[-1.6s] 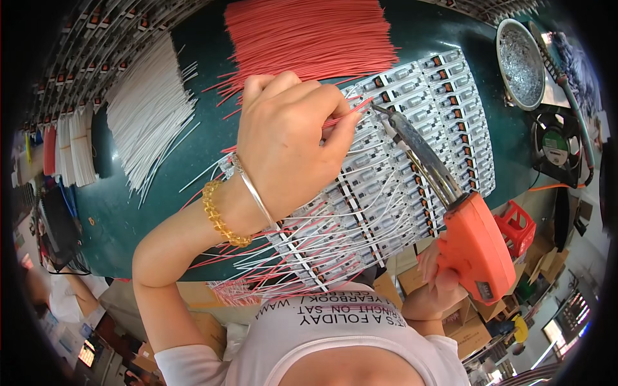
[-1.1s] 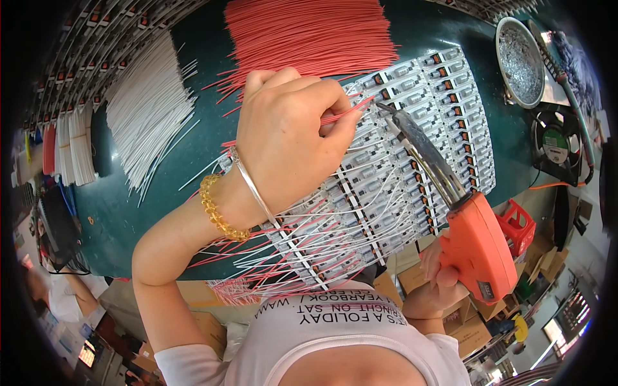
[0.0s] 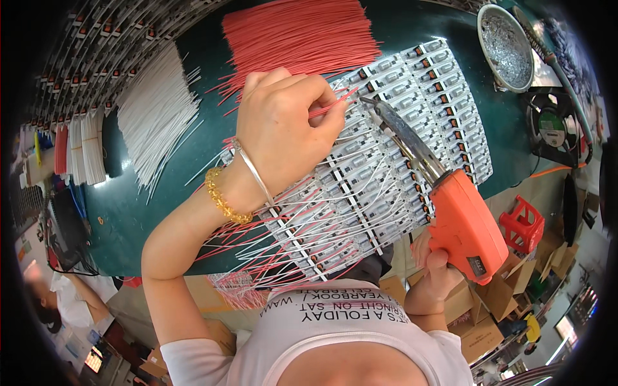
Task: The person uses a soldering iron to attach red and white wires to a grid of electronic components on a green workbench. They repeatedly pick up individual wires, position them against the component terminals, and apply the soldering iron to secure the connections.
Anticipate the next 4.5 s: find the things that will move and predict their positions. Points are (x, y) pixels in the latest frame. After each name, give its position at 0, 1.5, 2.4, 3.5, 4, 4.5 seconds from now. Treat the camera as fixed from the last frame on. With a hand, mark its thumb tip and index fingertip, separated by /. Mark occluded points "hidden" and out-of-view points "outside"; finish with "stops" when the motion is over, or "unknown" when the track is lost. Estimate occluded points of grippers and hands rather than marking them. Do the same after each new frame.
orange soldering gun: (460, 207) (465, 221) (483, 234) (470, 240) (463, 230) (481, 243)
small bunch of red wires: (323, 109) (340, 120) (350, 116) (350, 136) stops
left hand: (339, 109)/(326, 110) (347, 118)/(336, 123) (350, 120)/(339, 126) (352, 133)/(343, 141) (354, 129)/(346, 140) (355, 129)/(343, 142)
right hand: (435, 260)/(441, 210) (442, 273)/(443, 225) (461, 277)/(454, 224) (443, 281)/(449, 230) (426, 274)/(446, 229) (456, 288)/(459, 227)

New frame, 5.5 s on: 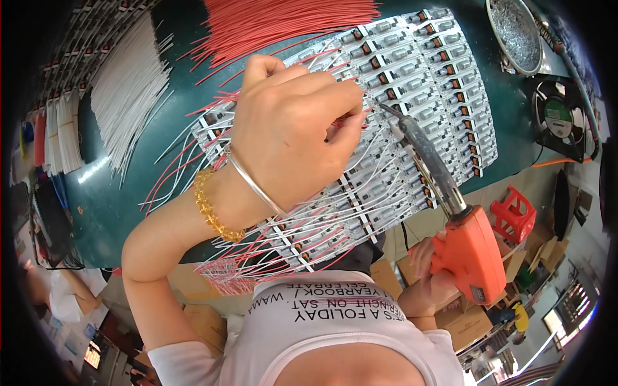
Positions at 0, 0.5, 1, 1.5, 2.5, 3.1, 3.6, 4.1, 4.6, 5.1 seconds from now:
orange soldering gun: (469, 238) (471, 249) (481, 243) (466, 247) (472, 257) (468, 261) (476, 250) (479, 249) (475, 267) (458, 259)
small bunch of red wires: (343, 121) (347, 122) (342, 117) (360, 128) (364, 138) (372, 142) hidden hidden hidden hidden
small bunch of red wires: hidden hidden hidden hidden hidden hidden hidden outside (360, 163) (361, 165)
left hand: (349, 114)/(343, 121) (348, 114)/(346, 120) (350, 122)/(348, 121) (359, 125)/(355, 133) (364, 140)/(361, 142) (367, 140)/(366, 144) (332, 41)/(331, 25) outside (360, 162)/(348, 165) (361, 166)/(352, 172)
right hand: (438, 288)/(440, 227) (425, 279)/(435, 231) (456, 288)/(444, 230) (427, 284)/(427, 249) (437, 284)/(433, 252) (428, 293)/(437, 248) (451, 284)/(450, 233) (454, 283)/(454, 231) (447, 305)/(444, 244) (428, 283)/(413, 281)

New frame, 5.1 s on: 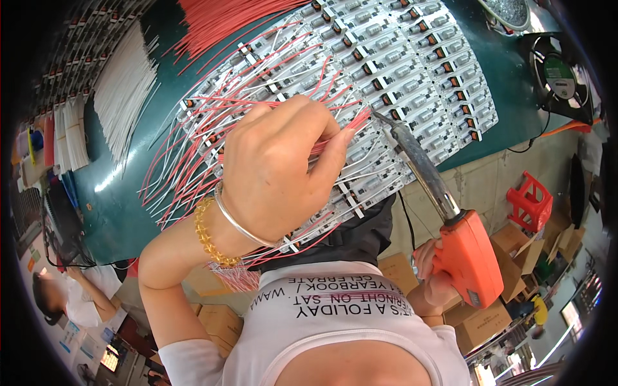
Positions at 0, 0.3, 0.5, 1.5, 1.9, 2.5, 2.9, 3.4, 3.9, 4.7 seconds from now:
orange soldering gun: (466, 241) (471, 247) (467, 243) (472, 251) (470, 250) (469, 251) (477, 256) (473, 260) (476, 265) (475, 271)
small bunch of red wires: (336, 133) (335, 134) (336, 133) (354, 133) (359, 133) (358, 133) (360, 132) (361, 157) (362, 156) (368, 173)
left hand: (337, 135)/(326, 141) (334, 134)/(323, 140) (335, 134)/(324, 140) (346, 134)/(340, 137) (349, 136)/(341, 138) (350, 135)/(340, 138) (346, 135)/(343, 141) (352, 158)/(347, 170) (351, 155)/(345, 169) (359, 173)/(355, 185)
right hand: (433, 269)/(419, 268) (425, 266)/(417, 262) (429, 266)/(419, 263) (442, 292)/(435, 261) (441, 284)/(426, 273) (439, 285)/(428, 263) (447, 289)/(438, 254) (444, 300)/(442, 253) (438, 296)/(434, 260) (446, 306)/(448, 253)

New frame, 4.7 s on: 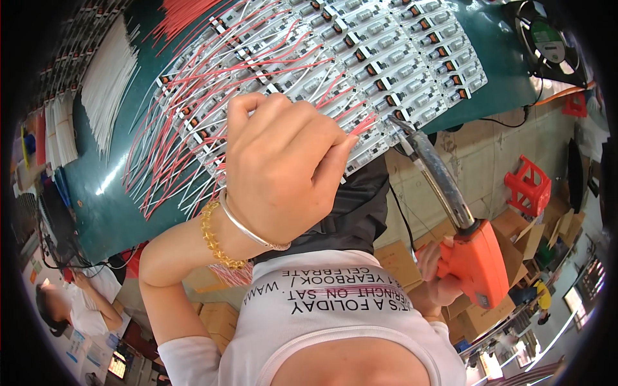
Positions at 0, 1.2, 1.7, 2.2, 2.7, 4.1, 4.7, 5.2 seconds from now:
orange soldering gun: (477, 249) (479, 252) (471, 250) (470, 254) (467, 253) (497, 243) (466, 258) (469, 260)
small bunch of red wires: (348, 137) (358, 149) (363, 146) (359, 144) (356, 142) (365, 158) (372, 154) (372, 153)
left hand: (339, 138)/(334, 149) (348, 146)/(342, 154) (349, 145)/(347, 151) (348, 145)/(343, 152) (348, 143)/(341, 153) (353, 158)/(353, 157) (356, 153)/(359, 158) (354, 154)/(358, 159)
right hand: (447, 289)/(446, 232) (456, 293)/(447, 229) (444, 289)/(440, 256) (443, 291)/(427, 267) (433, 276)/(425, 262) (488, 281)/(463, 232) (435, 273)/(428, 263) (443, 290)/(436, 247)

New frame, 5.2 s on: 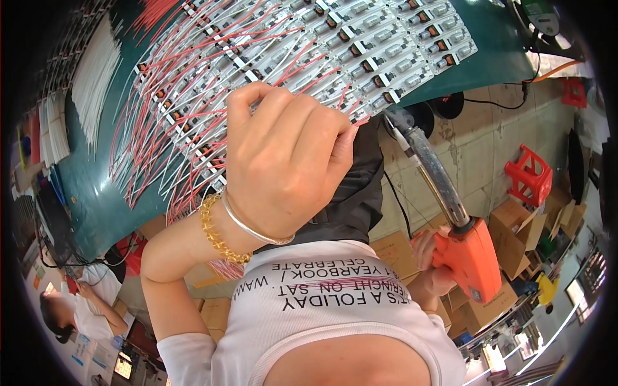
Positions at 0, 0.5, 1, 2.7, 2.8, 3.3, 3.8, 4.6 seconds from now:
orange soldering gun: (470, 247) (468, 245) (496, 228) (496, 53) (499, 55) (479, 38) hidden (574, 89)
small bunch of red wires: (353, 125) (352, 126) (358, 139) outside outside outside hidden hidden
left hand: (334, 128)/(337, 132) (333, 127)/(336, 131) (343, 150)/(350, 131) outside outside outside outside outside
right hand: (443, 281)/(434, 234) (442, 273)/(427, 241) (473, 266)/(461, 192) (478, 99)/(474, 76) (480, 103)/(476, 74) (457, 88)/(454, 65) (573, 122)/(548, 69) (566, 134)/(538, 86)

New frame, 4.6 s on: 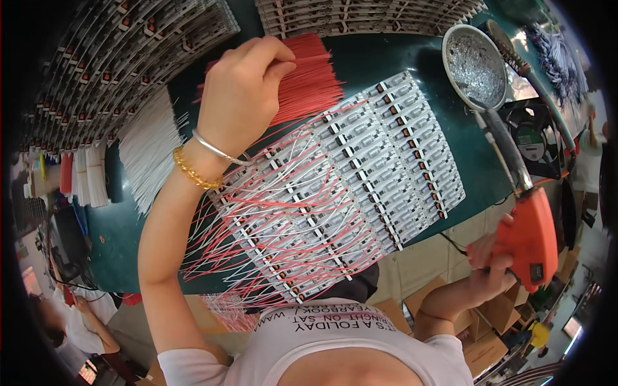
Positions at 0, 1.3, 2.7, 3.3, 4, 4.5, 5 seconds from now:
orange soldering gun: (530, 220) (479, 211) (485, 233) (469, 234) (475, 245) stops
small bunch of red wires: (288, 64) (356, 112) (374, 132) (371, 139) (378, 149) stops
left hand: (291, 64)/(285, 63) (355, 117)/(345, 119) (367, 136)/(355, 142) (368, 143)/(360, 147) (375, 154)/(367, 156) (371, 148)/(366, 153) (372, 148)/(368, 154)
right hand: (506, 262)/(505, 213) (458, 251)/(455, 212) (465, 274)/(460, 231) (444, 276)/(451, 233) (458, 282)/(452, 238) (454, 283)/(447, 237) (453, 280)/(450, 240)

